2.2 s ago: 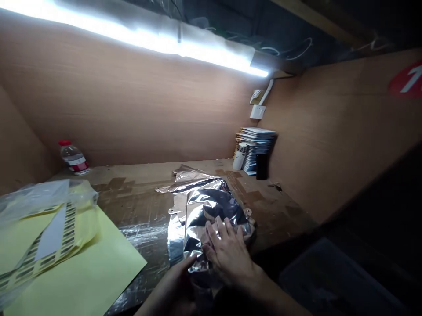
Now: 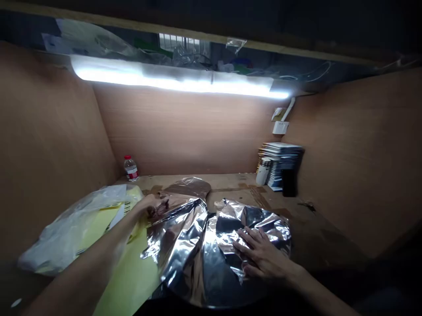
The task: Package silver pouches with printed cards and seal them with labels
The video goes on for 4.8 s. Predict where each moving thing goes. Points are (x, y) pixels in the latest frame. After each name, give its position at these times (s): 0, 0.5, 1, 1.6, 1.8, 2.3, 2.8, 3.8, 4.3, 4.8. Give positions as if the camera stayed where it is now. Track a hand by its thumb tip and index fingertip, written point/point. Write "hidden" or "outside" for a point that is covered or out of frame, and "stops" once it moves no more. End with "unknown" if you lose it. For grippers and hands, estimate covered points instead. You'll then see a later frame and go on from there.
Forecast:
silver foil pouch: (211, 241) (216, 242) (241, 231) (233, 257) (227, 262) (235, 260) (226, 227) (226, 232) (223, 245) (230, 242)
right hand: (245, 269)/(234, 241) (252, 246)/(243, 229) unknown

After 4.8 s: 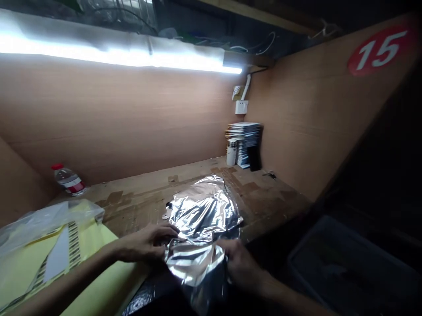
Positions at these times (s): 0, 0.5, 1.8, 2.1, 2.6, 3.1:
silver foil pouch: (203, 230) (211, 215) (209, 217) (208, 240) (216, 221) (212, 233)
left hand: (170, 255)/(177, 244) (197, 204)/(185, 214) (204, 250)/(208, 225) (188, 274)/(201, 254) (209, 227)/(209, 212) (213, 250)/(212, 218)
right hand: (212, 253)/(213, 261) (223, 248)/(230, 213) (225, 225)/(228, 215) (241, 266)/(227, 258) (228, 208)/(230, 212) (221, 255)/(213, 222)

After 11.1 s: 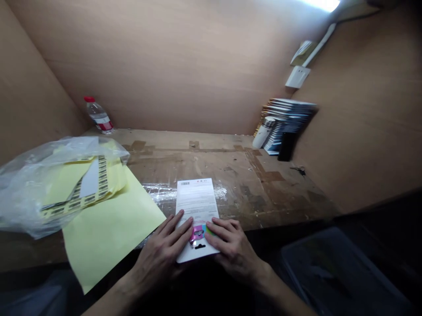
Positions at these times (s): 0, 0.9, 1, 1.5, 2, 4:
white printed card sleeve with colored stripe: (197, 218) (196, 208) (196, 208) (195, 206) (194, 205) (196, 200)
left hand: (193, 254)/(196, 231) (187, 227)/(184, 235) (187, 226)/(184, 235) (187, 221)/(187, 225) (184, 218)/(185, 219) (196, 223)/(200, 213)
right hand: (211, 249)/(205, 237) (215, 219)/(213, 222) (215, 219)/(213, 221) (209, 216)/(207, 216) (206, 220)/(202, 218) (110, 215)/(113, 218)

